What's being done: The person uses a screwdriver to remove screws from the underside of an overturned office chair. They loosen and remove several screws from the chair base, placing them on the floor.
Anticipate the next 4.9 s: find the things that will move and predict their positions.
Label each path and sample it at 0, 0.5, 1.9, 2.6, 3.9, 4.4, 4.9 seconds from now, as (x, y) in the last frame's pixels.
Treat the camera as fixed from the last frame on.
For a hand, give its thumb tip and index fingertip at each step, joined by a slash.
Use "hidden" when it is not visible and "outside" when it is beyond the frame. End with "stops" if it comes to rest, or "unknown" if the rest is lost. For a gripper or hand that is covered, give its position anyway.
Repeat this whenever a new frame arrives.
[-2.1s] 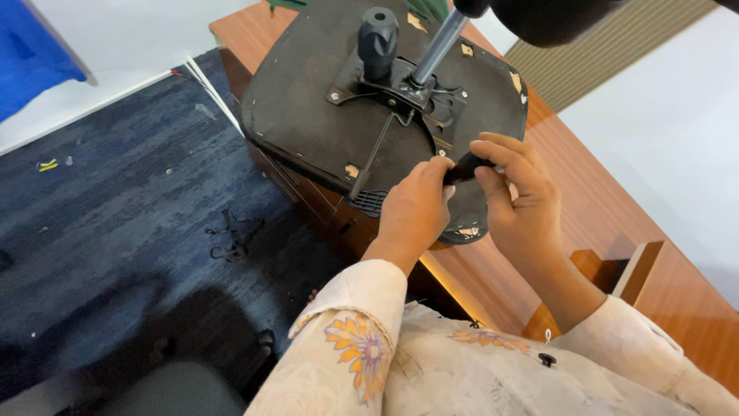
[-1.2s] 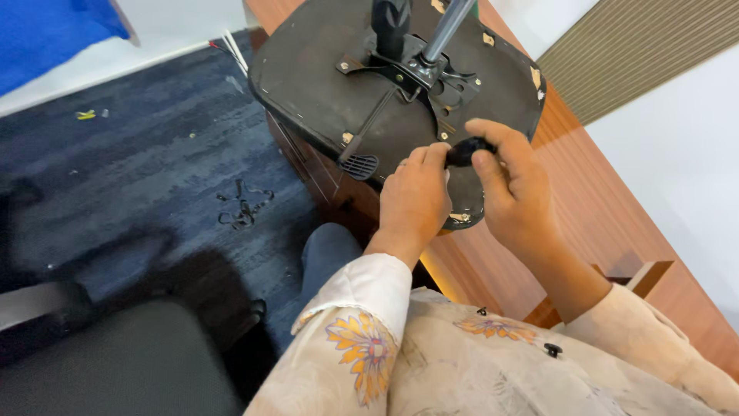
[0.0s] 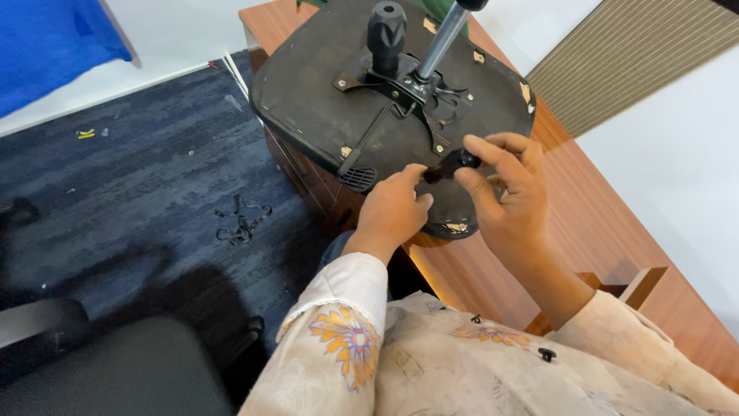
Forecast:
black-handled screwdriver: (439, 172) (445, 172) (451, 161) (451, 165) (443, 167) (441, 167) (442, 179)
left hand: (429, 199)/(422, 168) (449, 185)/(436, 164) (443, 180)/(444, 151) (450, 184)/(439, 164) (447, 182)/(433, 165) (437, 188)/(430, 169) (443, 193)/(438, 174)
right hand: (461, 174)/(469, 143) (467, 170)/(470, 151) (463, 160)/(464, 149) (468, 167)/(470, 154) (449, 164)/(454, 150) (455, 177)/(456, 133) (449, 189)/(436, 166)

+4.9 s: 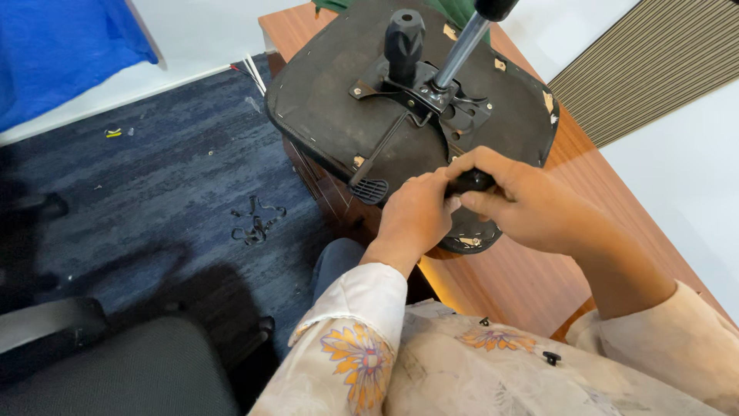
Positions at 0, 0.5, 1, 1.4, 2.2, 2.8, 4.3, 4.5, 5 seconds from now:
black-handled screwdriver: (455, 187) (457, 194) (449, 196) (458, 194) (501, 207) (498, 219) (527, 227) (536, 233) (543, 243)
metal screw: hidden hidden hidden hidden (434, 184) hidden (437, 179) (449, 189) (450, 192)
left hand: (455, 201)/(451, 181) (444, 202)/(446, 185) (437, 205)/(439, 180) (419, 219)/(407, 178) (418, 219)/(421, 195) (430, 208)/(430, 198) (425, 184)/(422, 173) (427, 206)/(433, 190) (458, 256)/(473, 233)
right hand: (462, 198)/(449, 175) (463, 210)/(446, 189) (465, 218)/(450, 200) (479, 219)/(468, 199) (526, 234)/(520, 211) (531, 246)/(518, 224) (548, 251)/(556, 240) (573, 245)/(572, 233) (572, 249)/(571, 237)

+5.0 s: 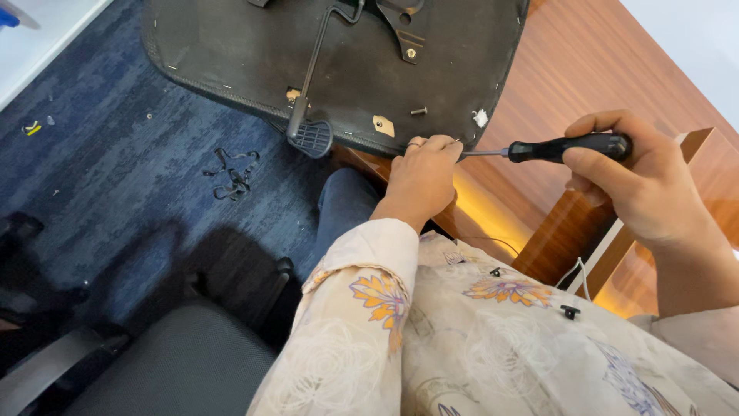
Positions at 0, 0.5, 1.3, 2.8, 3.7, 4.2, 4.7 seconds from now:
black-handled screwdriver: (540, 150) (542, 152) (532, 162) (512, 133) (509, 128) (512, 133) (514, 126)
left hand: (444, 179)/(458, 148) (443, 189)/(454, 146) (437, 177)/(454, 143) (448, 171)/(455, 148) (443, 173)/(451, 142) (505, 139)/(516, 124) (506, 136)/(508, 116)
right hand: (577, 152)/(575, 135) (572, 162)/(571, 141) (557, 191)/(556, 162) (519, 136)/(533, 111) (520, 134)/(529, 116) (527, 144)/(516, 125) (516, 122)/(535, 103)

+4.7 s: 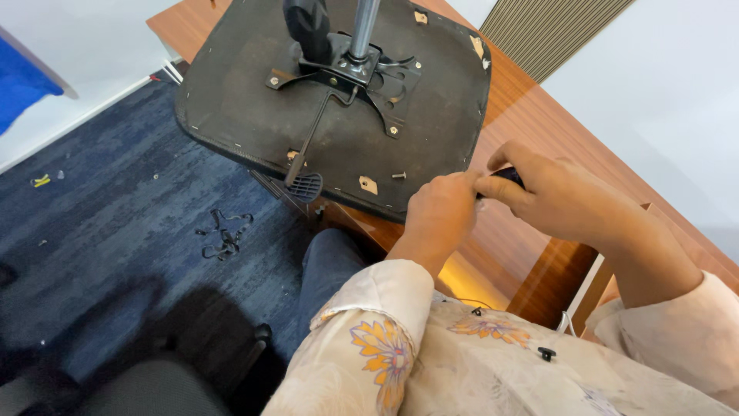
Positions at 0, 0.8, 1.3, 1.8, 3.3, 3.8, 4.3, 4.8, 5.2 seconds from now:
left hand: (477, 197)/(478, 180) (468, 188)/(468, 173) (473, 190)/(465, 180) (478, 190)/(475, 180) (470, 199)/(470, 183) (476, 198)/(475, 190) (478, 201)/(479, 179) (474, 196)/(472, 177) (465, 197)/(459, 172)
right hand: (481, 182)/(496, 169) (472, 182)/(477, 173) (481, 184)/(487, 166) (502, 192)/(492, 186) (488, 196)/(479, 178) (491, 202)/(478, 190) (482, 184)/(476, 166) (477, 199)/(489, 162) (478, 195)/(469, 165)

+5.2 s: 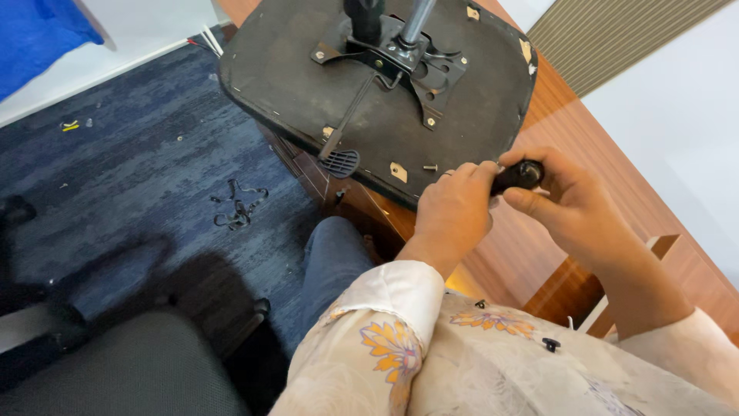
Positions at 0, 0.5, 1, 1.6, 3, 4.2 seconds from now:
black-handled screwdriver: (501, 183) (511, 178) (505, 178) (521, 173) (508, 171) (491, 169)
left hand: (492, 197)/(491, 171) (501, 195)/(499, 177) (493, 195)/(488, 176) (511, 192)/(511, 171) (500, 186)/(498, 162) (478, 183)/(478, 160)
right hand: (510, 196)/(505, 165) (535, 183)/(534, 155) (530, 170)/(534, 152) (547, 172)/(554, 152) (530, 169)/(525, 152) (494, 202)/(489, 189)

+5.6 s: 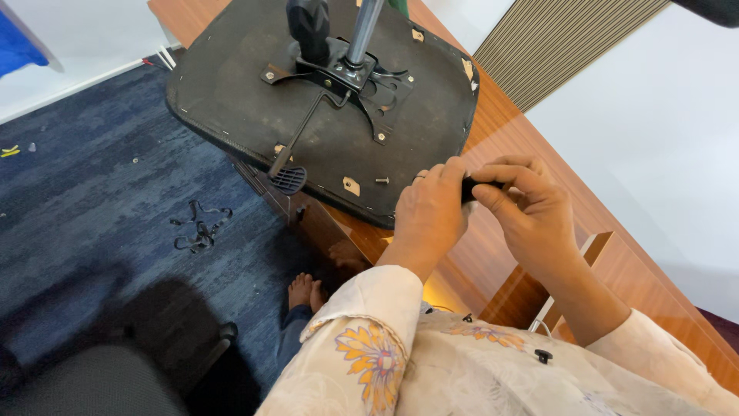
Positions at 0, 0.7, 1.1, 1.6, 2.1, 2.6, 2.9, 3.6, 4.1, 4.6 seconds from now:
left hand: (469, 201)/(458, 176) (475, 196)/(461, 172) (482, 196)/(474, 165) (483, 192)/(479, 163) (482, 197)/(474, 169) (476, 194)/(468, 169) (469, 190)/(466, 166) (486, 197)/(468, 173) (475, 199)/(466, 175) (474, 203)/(457, 181)
right hand: (480, 189)/(478, 172) (484, 190)/(489, 169) (496, 184)/(500, 164) (504, 183)/(510, 163) (497, 184)/(505, 169) (493, 182)/(499, 168) (495, 183)/(498, 161) (490, 187)/(495, 177) (494, 180)/(495, 175) (489, 184)/(490, 164)

